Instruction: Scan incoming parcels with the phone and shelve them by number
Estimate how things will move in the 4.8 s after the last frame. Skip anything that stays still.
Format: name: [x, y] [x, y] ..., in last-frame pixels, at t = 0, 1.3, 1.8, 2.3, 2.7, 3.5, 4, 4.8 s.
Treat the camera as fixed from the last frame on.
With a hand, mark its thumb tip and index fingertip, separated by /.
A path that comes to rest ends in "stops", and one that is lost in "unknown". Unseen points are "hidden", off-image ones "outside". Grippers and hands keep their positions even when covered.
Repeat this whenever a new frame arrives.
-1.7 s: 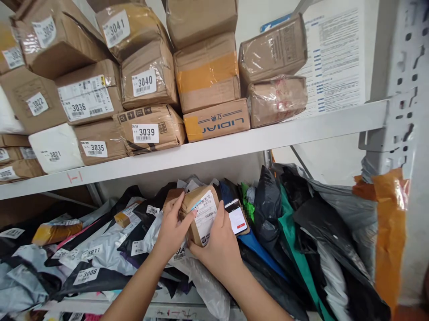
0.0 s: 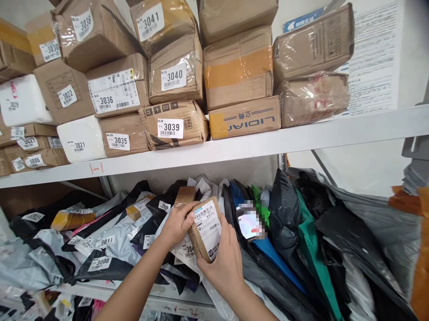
small brown cardboard parcel with white label: [206, 230] [203, 225] [204, 209] [206, 211] [205, 212] [201, 206] stops
smartphone: [249, 221] [245, 217] [247, 224] [249, 234] [252, 244] [229, 265] stops
left hand: [196, 211]/[202, 204] [192, 200]/[199, 195] [193, 188]/[196, 182] [196, 190]/[200, 187] [197, 191]/[202, 187] [197, 194]/[202, 191] stops
right hand: [207, 251]/[220, 214] [240, 228]/[255, 208] unknown

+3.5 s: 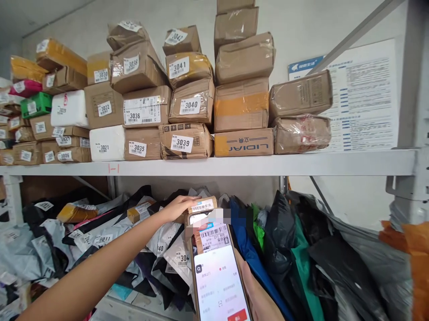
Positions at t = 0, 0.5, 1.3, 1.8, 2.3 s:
small brown cardboard parcel with white label: [199, 215] [198, 212] [198, 213] [197, 213] [191, 233]
smartphone: [219, 273] [218, 271] [219, 271] [221, 274] [232, 293]
left hand: [197, 203]/[202, 201] [196, 204]/[202, 200] [195, 204]/[201, 199] [195, 203]/[201, 201] [195, 207]/[195, 215]
right hand: [237, 255]/[214, 243] [233, 280]/[207, 243] [220, 317]/[212, 238] outside/[212, 243] outside/[230, 252]

